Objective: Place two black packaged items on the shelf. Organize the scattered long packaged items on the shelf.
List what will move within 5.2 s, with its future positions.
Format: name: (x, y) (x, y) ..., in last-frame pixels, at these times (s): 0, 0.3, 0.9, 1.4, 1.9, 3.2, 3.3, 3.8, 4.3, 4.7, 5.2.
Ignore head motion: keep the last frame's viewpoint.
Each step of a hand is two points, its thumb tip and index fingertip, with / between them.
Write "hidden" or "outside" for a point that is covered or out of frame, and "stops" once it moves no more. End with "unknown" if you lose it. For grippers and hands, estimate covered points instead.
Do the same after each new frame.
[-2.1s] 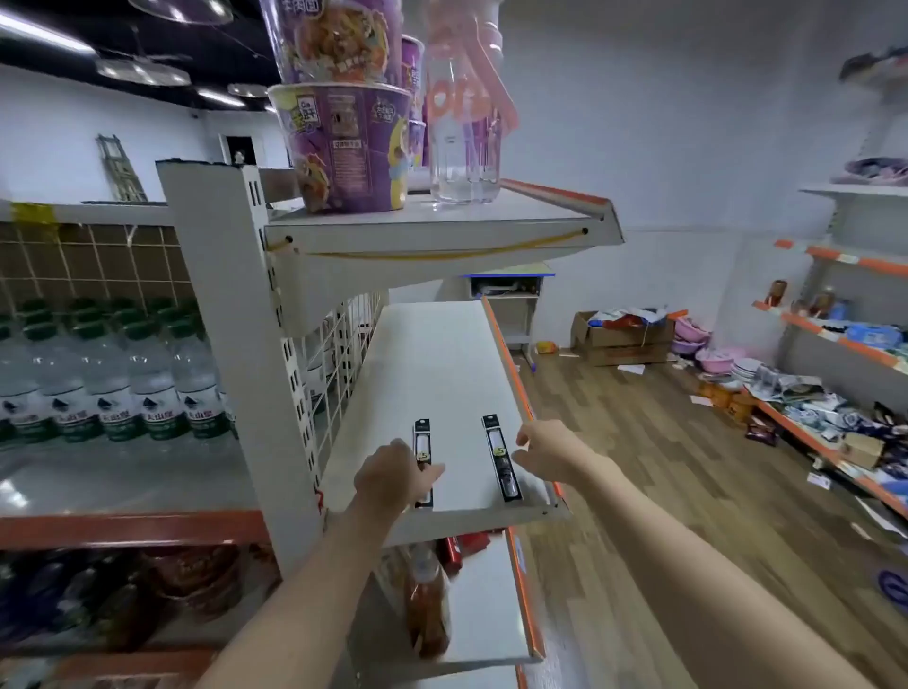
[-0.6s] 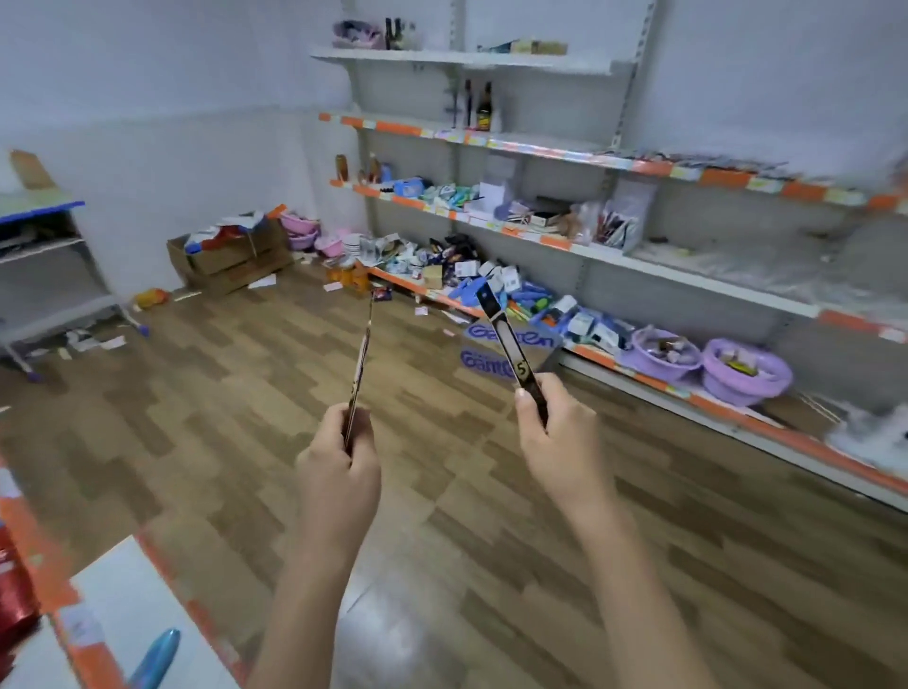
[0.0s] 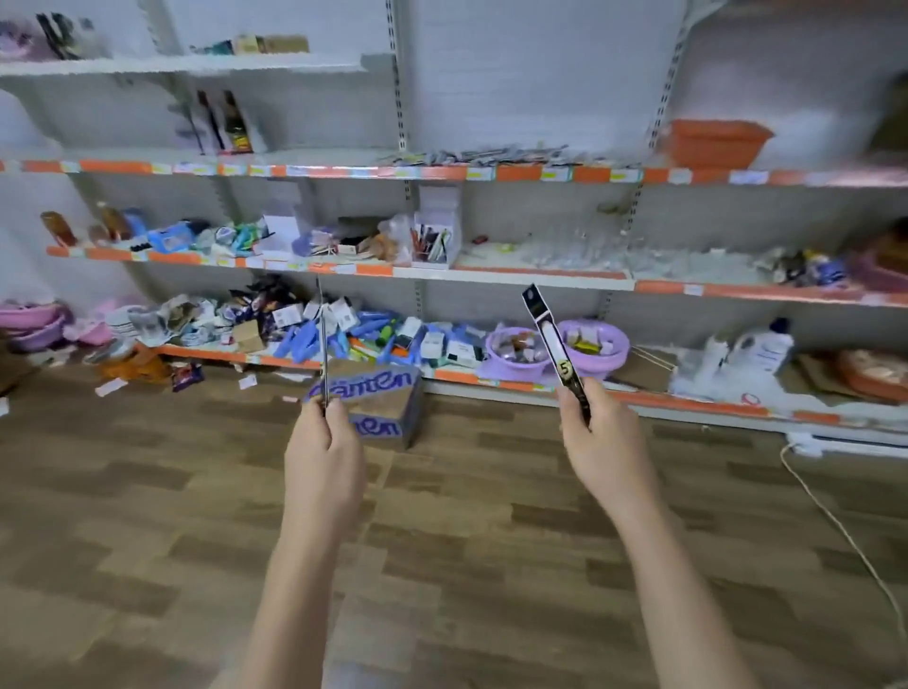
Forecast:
long black pen refill packet: (322, 351) (449, 203) (505, 181) (492, 150) (534, 141) (597, 133) (619, 136) (653, 153) stops
long black pen refill packet: (556, 352) (633, 262) (630, 190) (596, 161) (615, 158) (653, 155) stops
bunch of light blue and yellow refill packets: hidden hidden hidden hidden hidden (647, 151) (647, 151) (647, 151) (647, 151) (647, 151) (645, 123)
left hand: (326, 394)/(345, 410) (454, 245)/(472, 262) (513, 198)/(512, 206) (496, 162)/(494, 170) (538, 148)/(536, 154) (606, 133)/(597, 127) (626, 135)/(622, 130) (658, 147)/(654, 147) (601, 141)/(597, 143) (583, 142)/(580, 144) (587, 139)/(585, 142)
right hand: (563, 388)/(570, 414) (631, 295)/(632, 312) (635, 210)/(633, 217) (598, 175)/(599, 183) (618, 167)/(616, 174) (661, 156)/(658, 157) (662, 156)/(658, 155) (664, 159)/(660, 151) (649, 151)/(644, 156) (635, 158)/(644, 152) (640, 121)/(641, 127)

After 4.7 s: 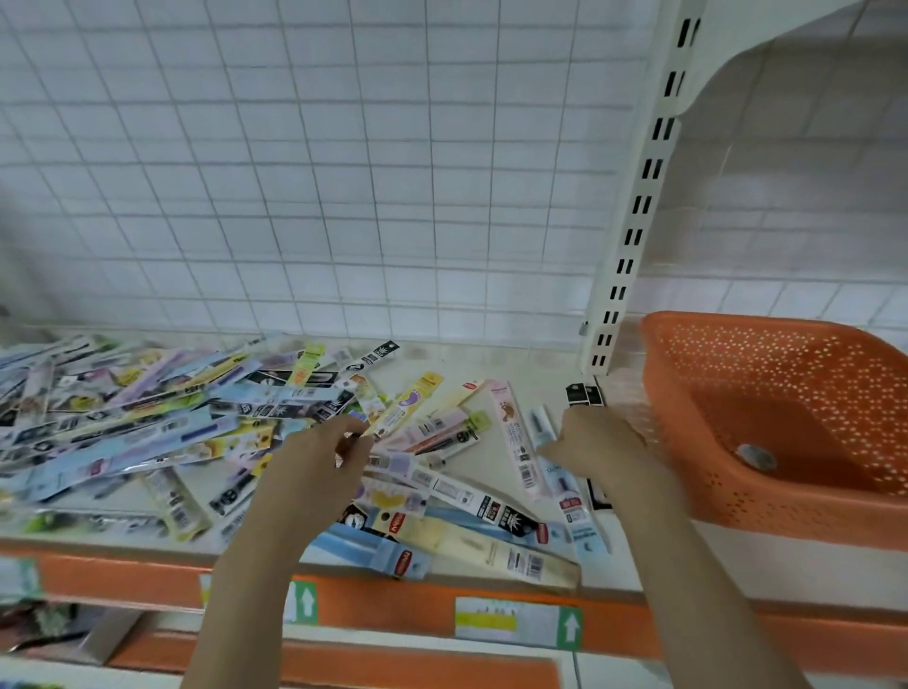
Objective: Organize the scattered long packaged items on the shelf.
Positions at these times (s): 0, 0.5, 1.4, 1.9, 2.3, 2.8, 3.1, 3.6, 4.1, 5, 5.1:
bunch of light blue and yellow refill packets: (567, 480) (560, 406) (598, 374) (552, 381) (436, 391) (306, 426) (370, 414) (357, 398) (287, 458) (446, 349) (472, 360)
bunch of pink refill packets: (515, 438) (515, 438) (495, 402) (437, 360) (214, 350) (140, 342) (157, 339) (152, 365) (135, 462) (224, 393) (244, 390)
left hand: (367, 428)/(369, 416) (383, 409)/(388, 403) (513, 428)/(483, 425) (428, 369)/(427, 401) (250, 385)/(228, 410) (183, 364)/(168, 386) (189, 376)/(210, 349) (199, 397)/(188, 403) (179, 496)/(116, 510) (225, 416)/(200, 439) (244, 411)/(225, 437)
right hand: (546, 446)/(569, 451) (546, 363)/(555, 378) (603, 416)/(613, 361) (564, 418)/(561, 390) (443, 406)/(444, 422) (334, 442)/(345, 454) (400, 435)/(404, 420) (375, 411)/(383, 421) (306, 478)/(332, 483) (467, 375)/(474, 380) (485, 380)/(498, 393)

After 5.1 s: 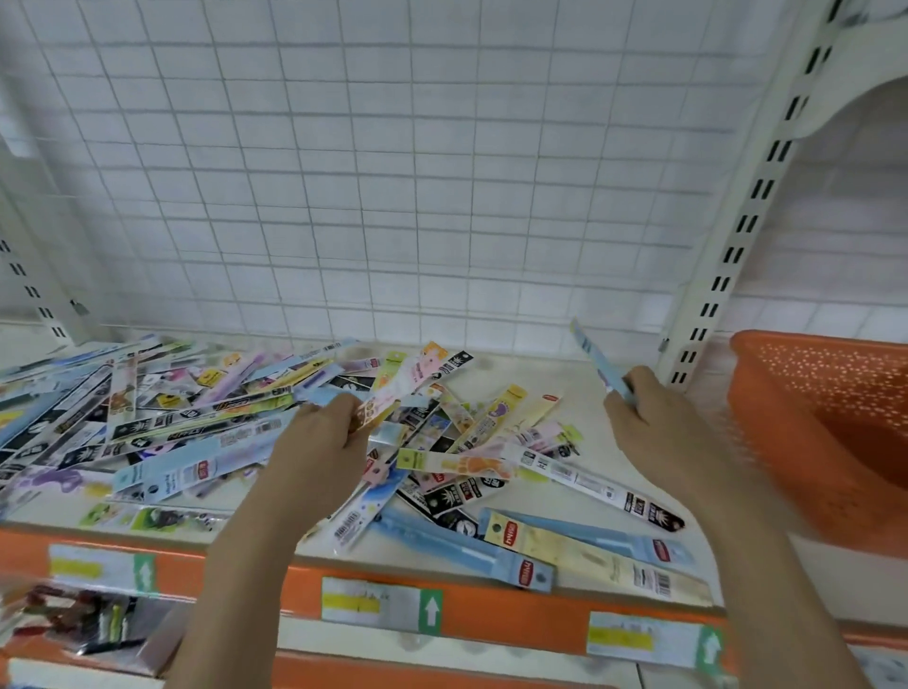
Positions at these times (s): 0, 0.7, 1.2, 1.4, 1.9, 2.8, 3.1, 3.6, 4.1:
bunch of light blue and yellow refill packets: (606, 369) (588, 421) (627, 412) (618, 418) (579, 503) (632, 409) (605, 425) (589, 445) (632, 445)
bunch of pink refill packets: (397, 389) (393, 394) (511, 434) (508, 433) (424, 387) (425, 387) (417, 376) (401, 384) (416, 386)
left hand: (361, 414)/(353, 438) (420, 413)/(383, 430) (503, 462)/(479, 449) (480, 447)/(465, 465) (415, 426)/(403, 392) (412, 415)/(414, 434) (401, 413)/(401, 438) (383, 416)/(388, 444) (403, 417)/(405, 442)
right hand: (604, 390)/(615, 405) (589, 448)/(589, 452) (614, 438)/(632, 414) (624, 443)/(618, 424) (547, 562)/(575, 532) (622, 420)/(634, 441) (588, 440)/(610, 459) (575, 459)/(577, 483) (596, 440)/(590, 475)

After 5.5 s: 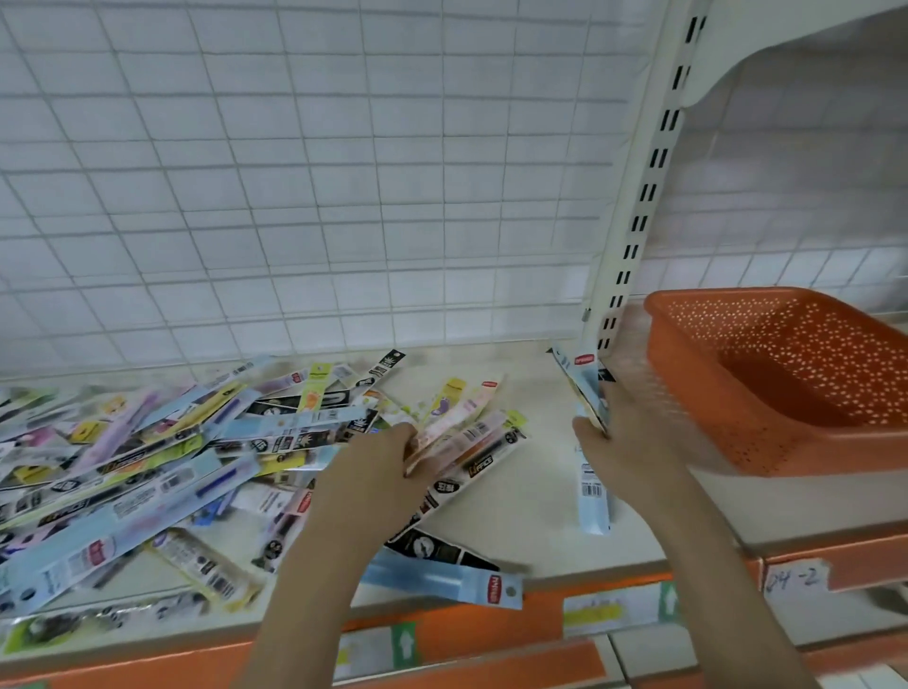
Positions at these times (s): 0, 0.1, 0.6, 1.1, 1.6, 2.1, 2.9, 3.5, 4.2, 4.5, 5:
bunch of light blue and yellow refill packets: (590, 402) (590, 395) (580, 392) (539, 402) (464, 425) (515, 397) (448, 361) (434, 387) (292, 369) (272, 394) (345, 356)
bunch of pink refill packets: (447, 422) (473, 437) (485, 435) (378, 363) (267, 356) (313, 351) (258, 361) (177, 389) (127, 381) (73, 394) (161, 383)
left hand: (440, 447)/(411, 465) (470, 462)/(440, 460) (441, 455)/(436, 463) (396, 384)/(374, 428) (266, 392)/(243, 366) (305, 383)/(300, 409) (254, 386)/(244, 424) (186, 411)/(163, 436) (124, 405)/(102, 435) (66, 417)/(43, 448) (153, 407)/(125, 435)
right hand: (578, 414)/(585, 403) (583, 411)/(587, 414) (561, 402)/(583, 420) (527, 417)/(554, 431) (451, 460)/(479, 454) (512, 422)/(528, 414) (448, 386)/(461, 403) (438, 417)/(450, 420) (282, 393)/(303, 390) (266, 420)/(297, 413) (330, 375)/(357, 392)

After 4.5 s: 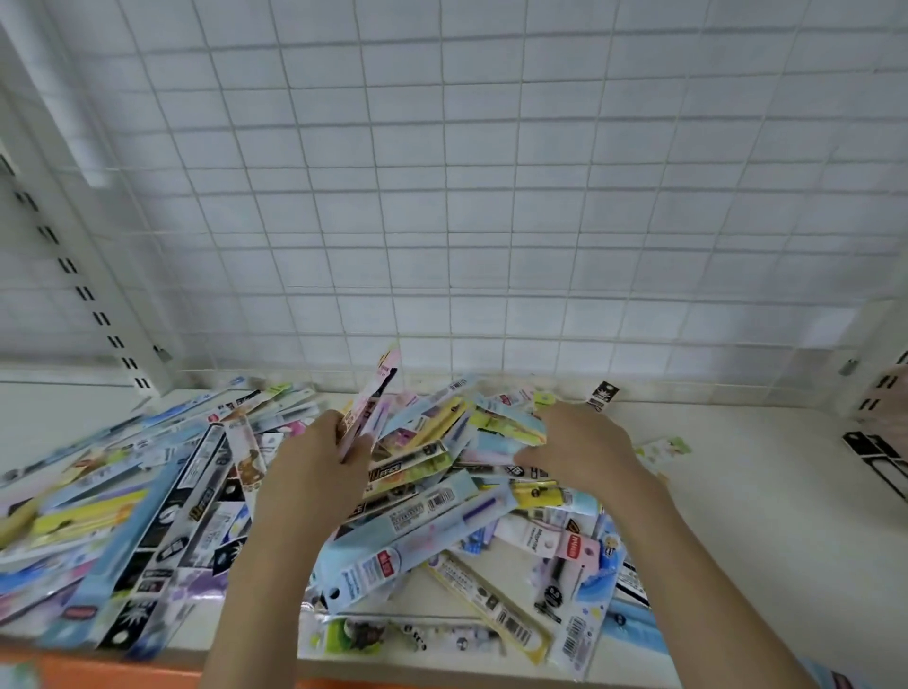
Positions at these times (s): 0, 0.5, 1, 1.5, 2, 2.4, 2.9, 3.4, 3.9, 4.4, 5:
bunch of light blue and yellow refill packets: (514, 422) (606, 395) (514, 400) (517, 401) (466, 402) (440, 407) (496, 423) (411, 494) (417, 494) (492, 429) (588, 391)
bunch of pink refill packets: (366, 406) (431, 402) (350, 444) (361, 434) (279, 396) (278, 414) (376, 426) (284, 411) (271, 435) (295, 446) (367, 467)
left hand: (359, 427)/(346, 456) (422, 424)/(404, 451) (361, 481)/(328, 488) (352, 461)/(343, 486) (295, 406)/(289, 437) (268, 442)/(271, 396) (362, 455)/(348, 453) (258, 435)/(253, 449) (255, 460)/(241, 489) (311, 470)/(270, 504) (365, 497)/(345, 517)
right hand: (511, 449)/(537, 445) (590, 413)/(616, 435) (501, 429)/(528, 428) (504, 426)/(530, 429) (463, 424)/(478, 429) (438, 429)/(446, 431) (477, 451)/(494, 442) (411, 561)/(410, 507) (428, 529)/(446, 507) (494, 453)/(499, 420) (572, 419)/(592, 432)

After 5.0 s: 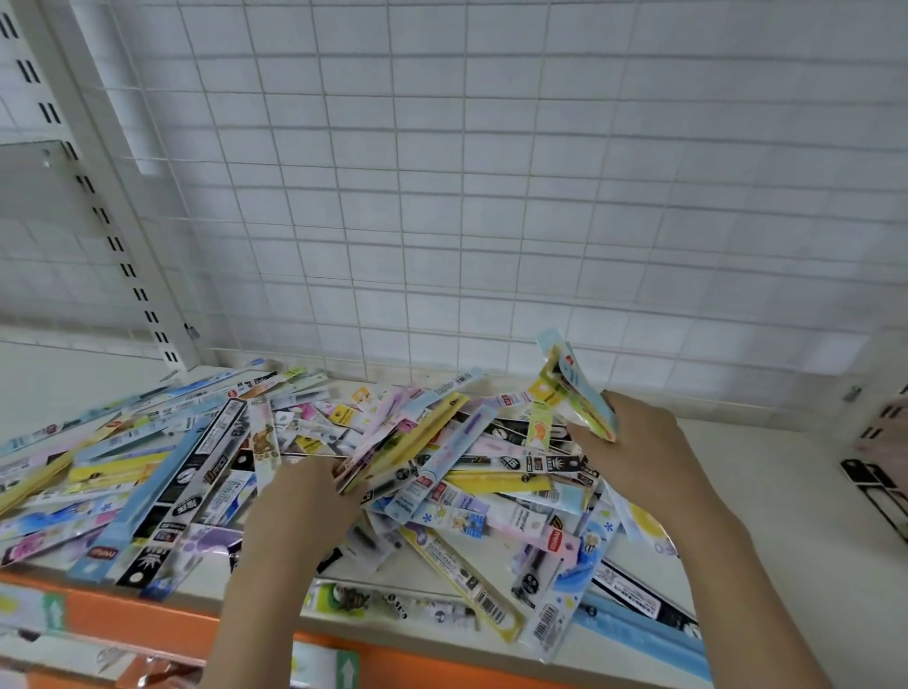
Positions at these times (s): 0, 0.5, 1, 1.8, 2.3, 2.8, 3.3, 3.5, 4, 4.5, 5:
bunch of light blue and yellow refill packets: (582, 393) (581, 406) (553, 394) (489, 401) (470, 407) (455, 407) (565, 359) (587, 365) (637, 378) (688, 396) (579, 413)
bunch of pink refill packets: (369, 449) (384, 448) (348, 388) (386, 411) (332, 363) (310, 366) (404, 391) (419, 411) (443, 372) (485, 351) (426, 347)
left hand: (365, 477)/(345, 493) (384, 485)/(361, 509) (347, 424)/(329, 403) (387, 439)/(355, 445) (310, 392)/(310, 413) (298, 403)/(288, 362) (408, 414)/(381, 428) (428, 444)/(395, 450) (431, 399)/(421, 426) (486, 373)/(487, 402) (423, 373)/(423, 402)
right hand: (565, 419)/(583, 433) (581, 438)/(576, 412) (538, 424)/(563, 431) (492, 422)/(506, 418) (465, 424)/(474, 411) (452, 434)/(468, 438) (546, 384)/(565, 413) (566, 378)/(589, 414) (618, 417)/(639, 409) (674, 439)/(690, 447) (583, 455)/(587, 456)

